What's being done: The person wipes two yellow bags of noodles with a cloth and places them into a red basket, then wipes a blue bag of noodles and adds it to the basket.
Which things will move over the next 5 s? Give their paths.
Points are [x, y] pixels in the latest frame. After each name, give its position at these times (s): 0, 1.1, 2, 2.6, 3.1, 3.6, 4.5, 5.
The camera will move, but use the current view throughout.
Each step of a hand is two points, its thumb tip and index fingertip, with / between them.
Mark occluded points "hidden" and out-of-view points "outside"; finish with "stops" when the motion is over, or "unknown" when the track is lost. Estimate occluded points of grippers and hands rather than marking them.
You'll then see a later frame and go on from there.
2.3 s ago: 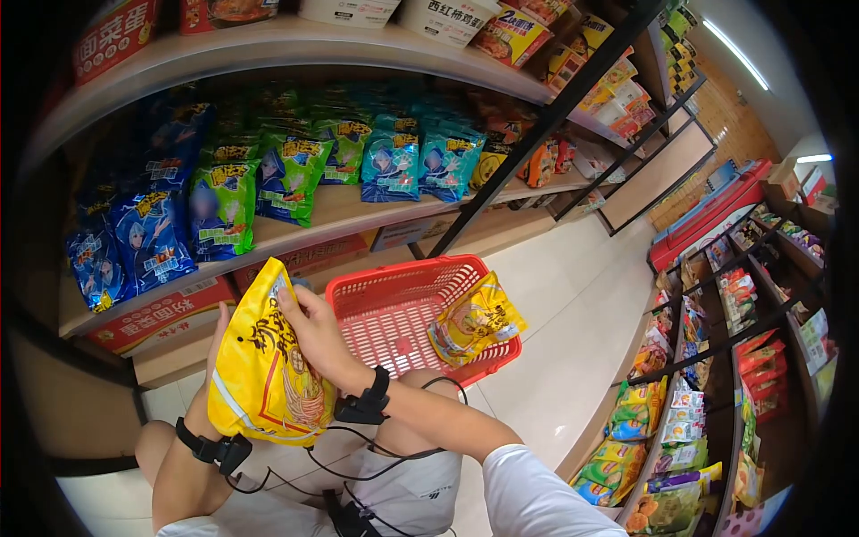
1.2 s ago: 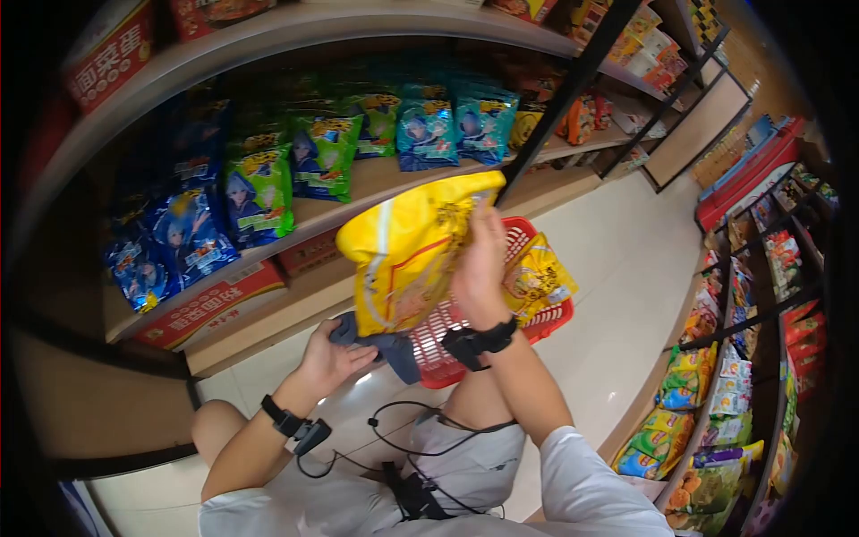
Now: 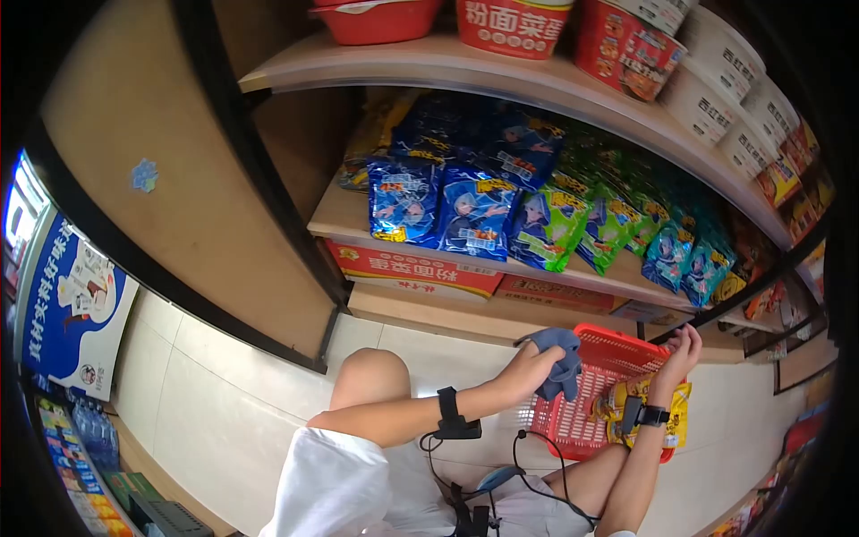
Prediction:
yellow noodle bag: [369, 141] [369, 141] [369, 141] [369, 141] [369, 141] [380, 121] [352, 141] [327, 171]
blue-gray cloth: [557, 361] [554, 316] [529, 305] [519, 310] [506, 313] [511, 318] [507, 321] [493, 324]
left hand: [561, 351]/[573, 345] [553, 337]/[549, 331] [516, 284]/[522, 278] [431, 182]/[431, 174] [395, 156]/[389, 157] [384, 142]/[378, 149] [327, 147]/[337, 151] [287, 185]/[306, 181]
right hand: [685, 333]/[684, 327] [544, 293]/[518, 286] [546, 306]/[554, 286] [532, 289]/[526, 280] [519, 290]/[507, 288] [525, 293]/[516, 291] [519, 296]/[510, 292] [502, 303]/[493, 298]

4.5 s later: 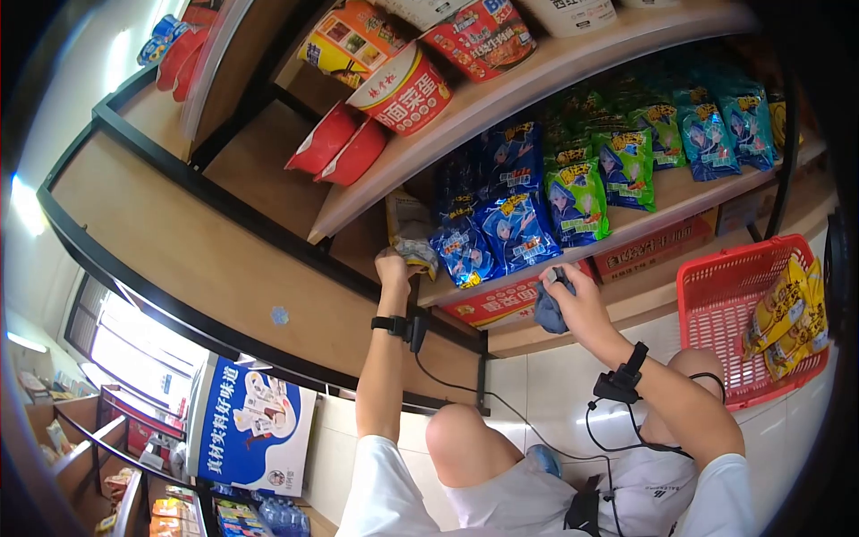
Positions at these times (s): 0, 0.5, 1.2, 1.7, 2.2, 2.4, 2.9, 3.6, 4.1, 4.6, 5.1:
yellow noodle bag: [411, 231] [398, 263] [398, 318] [516, 322] [561, 327] [571, 333] [585, 344] [586, 368] [582, 354] stops
blue-gray cloth: [552, 305] [542, 312] [519, 354] [581, 338] [630, 331] [627, 309] [624, 273] [590, 293] [601, 292] [606, 292] [625, 289]
left hand: [391, 246]/[402, 244] [371, 284]/[384, 276] [351, 353]/[364, 336] [449, 380]/[464, 351] [534, 321]/[572, 322] [556, 325]/[593, 330] [576, 331]/[610, 342] [596, 342]/[623, 354] [587, 329]/[619, 338] [588, 329]/[617, 336] [582, 330]/[612, 336]
right hand: [549, 280]/[545, 280] [538, 293]/[534, 292] [503, 325]/[503, 337] [558, 303]/[539, 313] [600, 320]/[597, 313] [613, 313]/[630, 291] [618, 270]/[625, 260] [583, 303]/[580, 287] [595, 296]/[594, 284] [601, 295]/[600, 287] [623, 281]/[627, 272]

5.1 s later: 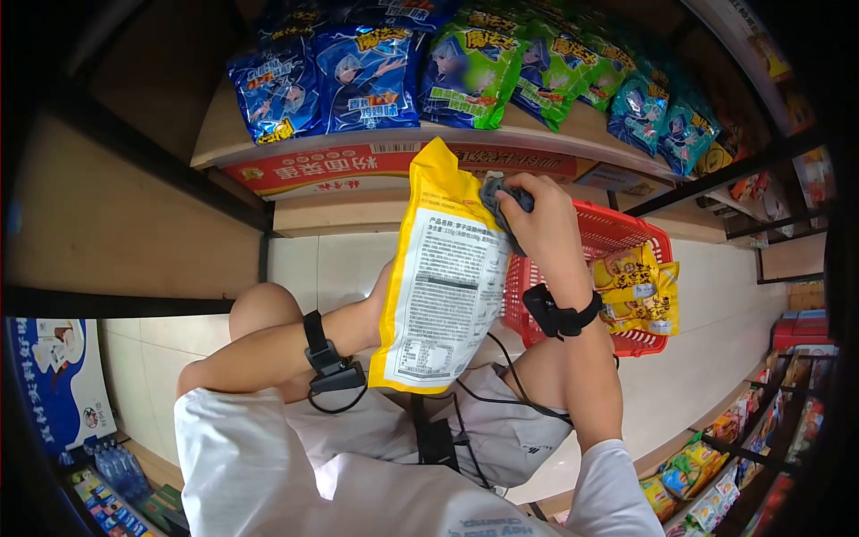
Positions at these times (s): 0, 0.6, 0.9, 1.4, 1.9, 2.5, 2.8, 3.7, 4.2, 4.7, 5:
yellow noodle bag: [443, 279] [424, 265] [437, 250] [436, 263] [432, 254] [420, 243] [431, 249] [420, 244] [419, 231] hidden hidden
blue-gray cloth: [503, 205] [448, 217] [376, 285] [490, 187] [501, 192] [392, 262] [414, 233] [495, 209] [381, 286] [405, 331] [479, 251]
left hand: [432, 242]/[475, 261] [418, 224]/[464, 238] [410, 224]/[458, 239] [422, 225]/[467, 239] [426, 226]/[465, 235] [408, 220]/[447, 220] [422, 225]/[462, 229] [414, 217]/[455, 223] [396, 222]/[435, 222] unknown
right hand: [506, 196]/[511, 185] [442, 241]/[443, 197] [395, 323]/[360, 300] [497, 201]/[494, 178] [512, 192]/[506, 165] [415, 305]/[381, 272] [437, 271]/[409, 244] [498, 210]/[501, 181] [405, 330]/[373, 288] [419, 374]/[394, 363] [489, 290]/[465, 261]

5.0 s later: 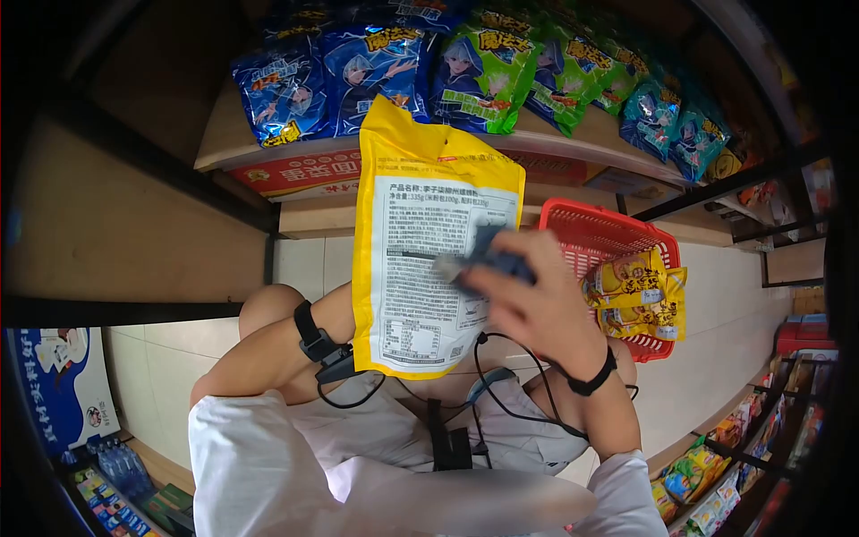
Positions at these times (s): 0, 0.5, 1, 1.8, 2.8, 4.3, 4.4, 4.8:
yellow noodle bag: hidden hidden hidden [443, 214] [458, 225] [431, 221] [435, 231] [402, 243]
blue-gray cloth: [494, 262] [452, 310] [502, 281] [502, 308] hidden hidden [461, 273] [423, 300]
right hand: [503, 301]/[480, 273] [459, 342]/[448, 313] [505, 304]/[497, 288] [507, 283]/[513, 262] [429, 250]/[437, 238] [484, 204]/[453, 214] [486, 218]/[455, 226] [444, 244]/[417, 245]

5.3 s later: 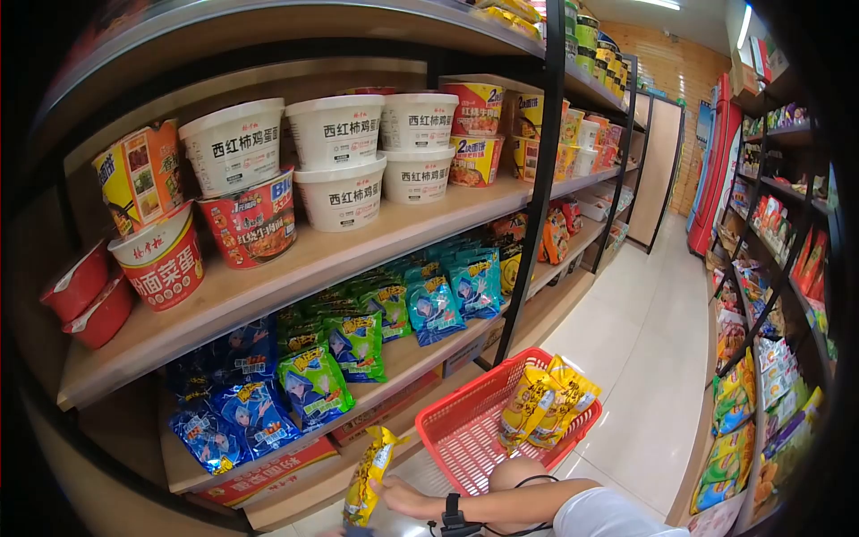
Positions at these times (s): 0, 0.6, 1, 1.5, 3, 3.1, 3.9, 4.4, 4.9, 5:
yellow noodle bag: [369, 477] [361, 476] [370, 479] [366, 481] [396, 490] [397, 485] [401, 456] [482, 416] [509, 410] [507, 412]
blue-gray cloth: [357, 530] [346, 519] [366, 516] [346, 507] [344, 468] [348, 473] [376, 499] [431, 467] [463, 455] [473, 448]
left hand: outside/[355, 536] [336, 501]/[355, 498] [366, 509]/[364, 502] [345, 509]/[337, 495] [344, 464]/[342, 462] [363, 481]/[368, 483] [385, 483]/[389, 483] [424, 468]/[433, 457] [466, 436]/[472, 439] [477, 428]/[484, 434]
right hand: [369, 483]/[367, 491] [371, 462]/[355, 472] [372, 470]/[358, 478] [374, 473]/[359, 478] [392, 494]/[395, 501] [392, 481]/[394, 492] [401, 441]/[398, 450] [486, 396]/[482, 409] [519, 410]/[513, 414] [512, 419]/[508, 419]

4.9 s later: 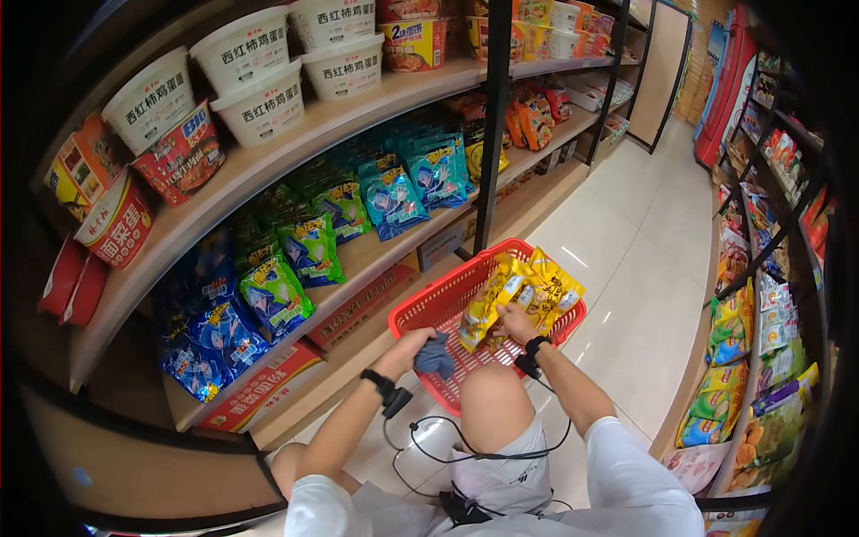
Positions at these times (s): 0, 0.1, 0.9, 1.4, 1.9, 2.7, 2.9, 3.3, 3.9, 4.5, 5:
yellow noodle bag: [523, 290] [523, 290] [523, 290] [524, 285] [506, 283] [500, 287] [498, 286] [504, 282] stops
yellow noodle bag: [556, 289] [556, 289] [556, 289] [542, 306] [527, 297] [515, 271] [507, 271] [516, 267] [535, 265] stops
blue-gray cloth: [434, 356] [445, 348] [484, 343] [488, 348] [495, 342] [482, 353] [485, 348] [490, 342] [483, 340] [483, 335] [466, 319]
left hand: [436, 335]/[441, 339] [449, 326]/[456, 333] [481, 332]/[484, 327] [488, 338]/[492, 337] [478, 311]/[491, 328] [476, 319]/[476, 335] [472, 317]/[484, 334] [488, 310]/[472, 319] [477, 306]/[460, 317] [481, 306]/[463, 310] [465, 324]/[469, 301]
right hand: [496, 306]/[492, 311] [490, 317]/[488, 316] [515, 287]/[524, 279] [549, 284]/[552, 273] [524, 270]/[527, 257] [511, 283]/[521, 259] [513, 289]/[512, 262] [527, 275]/[526, 257] [540, 287]/[520, 288] [526, 285]/[505, 284] [520, 318]/[529, 299]

